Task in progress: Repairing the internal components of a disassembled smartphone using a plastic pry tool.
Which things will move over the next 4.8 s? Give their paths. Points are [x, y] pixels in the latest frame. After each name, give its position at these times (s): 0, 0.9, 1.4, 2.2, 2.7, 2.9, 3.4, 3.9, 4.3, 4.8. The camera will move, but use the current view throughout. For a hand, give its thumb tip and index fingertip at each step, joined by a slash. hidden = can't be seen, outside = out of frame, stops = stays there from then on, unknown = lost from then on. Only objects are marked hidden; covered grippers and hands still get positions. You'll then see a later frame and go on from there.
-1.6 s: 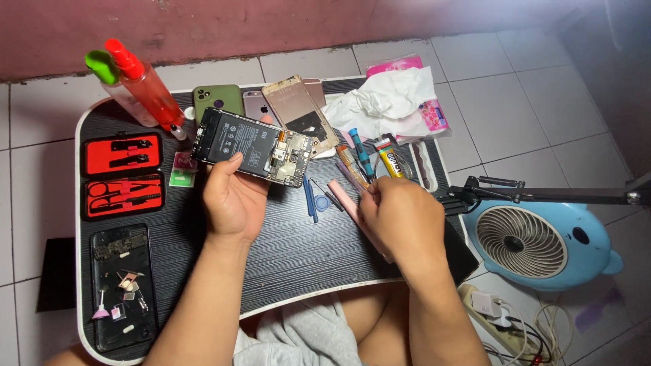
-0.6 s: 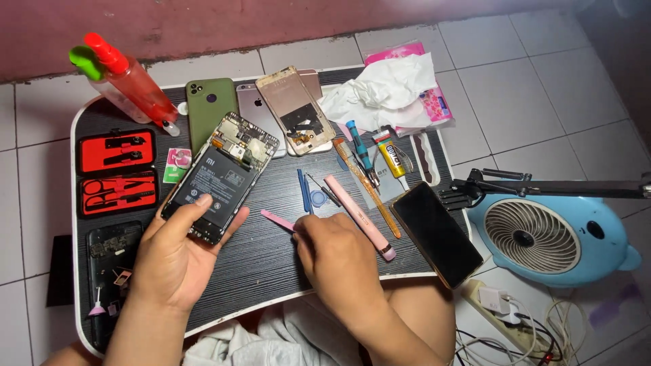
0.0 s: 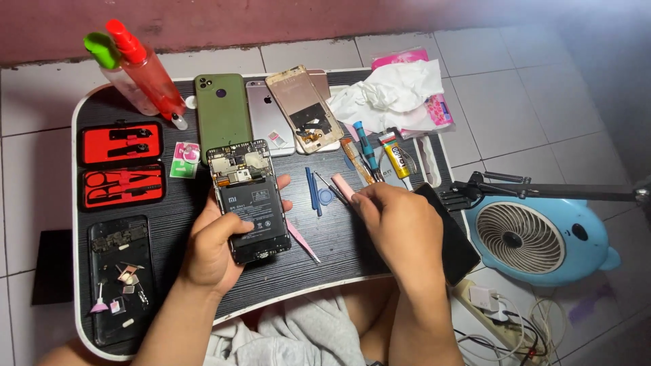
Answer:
opened smartphone with exposed battery: [249, 201] [243, 208] [256, 213] [256, 212] [258, 201] [259, 191] [263, 190] stops
blue plastic pry tool: [315, 194] [296, 179] [251, 186] [237, 195] [246, 205] [250, 206] stops
left hand: [245, 232]/[251, 162] [192, 181]/[248, 166] [230, 201]/[248, 176] [249, 208]/[261, 168] [249, 210]/[260, 170] [241, 206]/[264, 172] [243, 209]/[264, 187] [245, 207]/[264, 187] [247, 208]/[263, 186] [248, 206]/[267, 193]
right hand: [359, 202]/[364, 201] [310, 190]/[320, 192] [276, 192]/[263, 179] [257, 198]/[255, 195] [251, 203]/[252, 205] [251, 206]/[257, 200] [250, 208]/[256, 203] [249, 208]/[257, 202] [251, 206]/[258, 201] [257, 206]/[262, 203]

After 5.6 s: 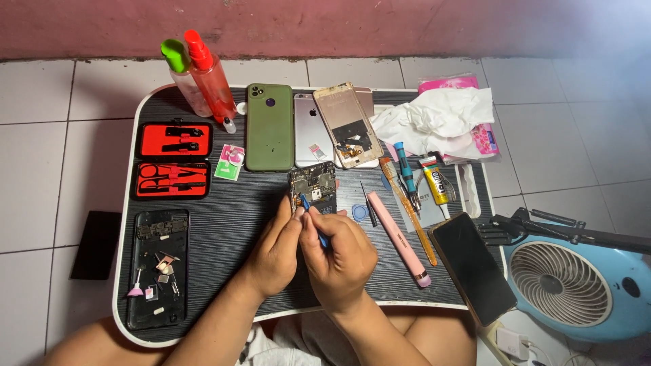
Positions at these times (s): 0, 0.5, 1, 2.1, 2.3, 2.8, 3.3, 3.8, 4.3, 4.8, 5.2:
opened smartphone with exposed battery: [315, 205] [314, 204] [314, 204] [307, 225] [310, 225] stops
blue plastic pry tool: [314, 221] [318, 217] [318, 216] [308, 209] [307, 208] [306, 209] [307, 207] [308, 207] [328, 200] [318, 197] [320, 196]
left hand: [298, 218]/[318, 199] [299, 214]/[319, 204] [299, 212]/[320, 204] [312, 217]/[325, 189] [305, 215]/[325, 197] [305, 214]/[326, 200] [301, 215]/[319, 216] [304, 216]/[322, 213] [305, 215]/[320, 204] stops
right hand: [306, 222]/[313, 216] [313, 218]/[315, 214] [312, 216]/[317, 212] [323, 220]/[312, 216] [324, 217]/[312, 216] [324, 217]/[310, 214] [326, 215]/[312, 214] [327, 215]/[312, 214] [338, 206]/[334, 200] [324, 206]/[325, 202] [325, 205]/[324, 200]

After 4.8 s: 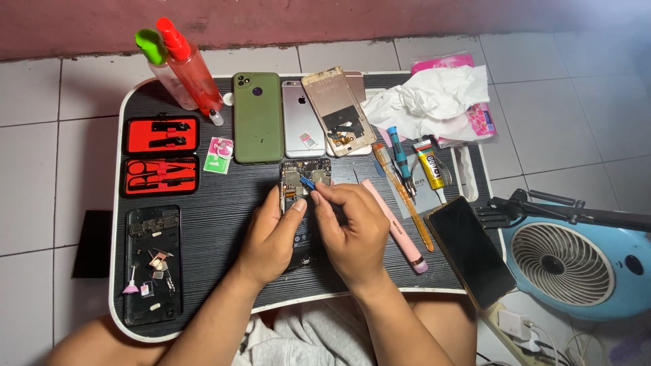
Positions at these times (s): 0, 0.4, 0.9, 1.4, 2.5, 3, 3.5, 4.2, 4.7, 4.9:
opened smartphone with exposed battery: [306, 211] [306, 210] [305, 210] [305, 209] [303, 210] [305, 216] [303, 219] [292, 216] [287, 216] [287, 215]
blue plastic pry tool: [309, 184] [310, 183] [306, 183] [306, 183] [323, 182] [332, 162] [317, 159] [345, 115] hidden hidden
small black camera module: hidden hidden hidden hidden hidden hidden [300, 178] [311, 116] [297, 104] [323, 96]
left hand: [301, 203]/[315, 190] [302, 203]/[315, 187] [303, 200]/[315, 192] [302, 200]/[315, 189] [295, 195]/[306, 174] [302, 207]/[311, 184] [305, 210]/[312, 189] [293, 199]/[307, 193] [292, 202]/[303, 197] [293, 200]/[302, 196]
right hand: [316, 193]/[316, 189] [316, 192]/[315, 187] [308, 193]/[306, 198] [309, 193]/[309, 193] [329, 189]/[328, 187] [320, 184]/[321, 171] [306, 182]/[309, 175] [327, 122]/[326, 117] [313, 106]/[311, 105] [335, 101]/[335, 101]

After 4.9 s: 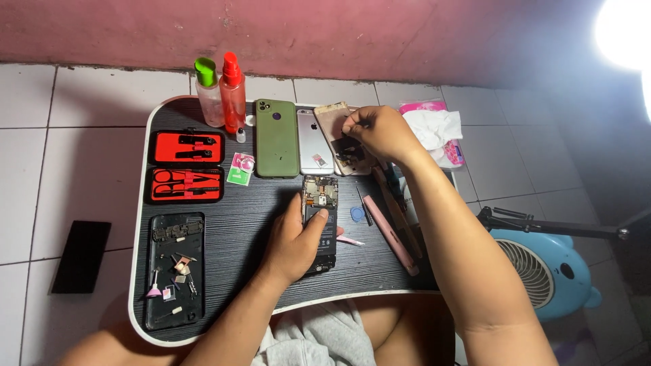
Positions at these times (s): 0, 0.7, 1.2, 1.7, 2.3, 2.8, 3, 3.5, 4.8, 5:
opened smartphone with exposed battery: [319, 225] [322, 225] [322, 226] [308, 214] [309, 225] [295, 221] [248, 230] [226, 265] [323, 237] [325, 236]
blue plastic pry tool: hidden hidden hidden [363, 115] [369, 132] [369, 138] [351, 147] [268, 196] [356, 213] [356, 213]
gold phone back cover holding small parts: [341, 138] [341, 138] [341, 138] [340, 133] [339, 135] [339, 146] [323, 160] [239, 210] [249, 219] [249, 219]
small black camera module: [346, 128] [317, 131] [304, 151] stops
left hand: [326, 211]/[330, 209] [329, 212]/[332, 209] [330, 213]/[333, 211] [337, 215]/[331, 197] [334, 238]/[335, 214] [309, 233]/[310, 207] [241, 241]/[238, 210] [232, 255]/[218, 243] [333, 241]/[307, 213] [342, 247]/[317, 232]
right hand: [349, 132]/[347, 132] [323, 137]/[321, 138] [327, 131]/[323, 130] [339, 160]/[359, 121] [344, 171]/[371, 120] [347, 181]/[374, 126] [333, 203]/[357, 126] [262, 264]/[260, 194] outside/[354, 336] outside/[317, 365]

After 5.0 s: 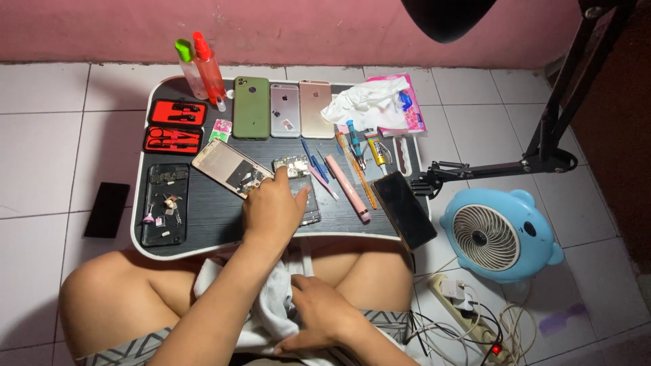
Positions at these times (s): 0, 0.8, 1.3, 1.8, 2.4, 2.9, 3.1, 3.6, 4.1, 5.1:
opened smartphone with exposed battery: [298, 192] [295, 187] [295, 187] [295, 187] [295, 187] [295, 187] [295, 187] [295, 187] [297, 189] [201, 178]
gold phone back cover holding small parts: [233, 170] [233, 170] [233, 170] [233, 170] [233, 170] [233, 170] [233, 170] [233, 170] [233, 170] [239, 154]
left hand: [303, 191]/[282, 180] [284, 340]/[277, 338] [247, 294]/[231, 262] [268, 237]/[240, 207] [277, 240]/[243, 201] [274, 236]/[244, 201] [271, 238]/[241, 202] [275, 241]/[242, 206] [268, 197]/[254, 177] [149, 171]/[175, 139]
right hand: [282, 351]/[285, 292] [287, 348]/[278, 343] [319, 233]/[330, 214] [287, 222]/[316, 185] [286, 217]/[318, 184] [285, 212]/[312, 179] [283, 214]/[311, 182] [285, 217]/[315, 179] [293, 214]/[329, 174] [257, 187]/[261, 144]

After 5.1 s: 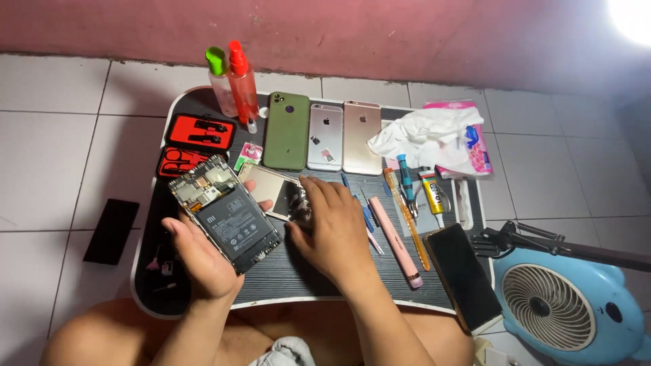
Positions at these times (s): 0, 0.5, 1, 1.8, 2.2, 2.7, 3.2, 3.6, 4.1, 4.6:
opened smartphone with exposed battery: [225, 215] [281, 253] [324, 245] [319, 238] [319, 239] [320, 239] [317, 235] [318, 233] [317, 231] [318, 224]
pink tweezers: [373, 241] [373, 241] [373, 241] [373, 241] [373, 241] [373, 241] [373, 241] [362, 230] [408, 239] [352, 259]
gold phone back cover holding small parts: [276, 193] [287, 204] stops
left hand: [162, 217]/[199, 169] [253, 226]/[293, 211] [287, 220]/[334, 205] [277, 226]/[318, 195] [276, 224]/[320, 195] [275, 226]/[322, 197] [270, 227]/[314, 195] [270, 226]/[314, 193] [272, 223]/[311, 191] [299, 220]/[308, 186]
right hand: [292, 229]/[302, 177] [389, 227]/[393, 215] [379, 219]/[378, 216] [368, 216]/[363, 213] [365, 218]/[361, 215] [368, 218]/[363, 213] [384, 228]/[385, 228] [367, 244]/[374, 248] [373, 230]/[384, 235] [316, 246]/[325, 231]

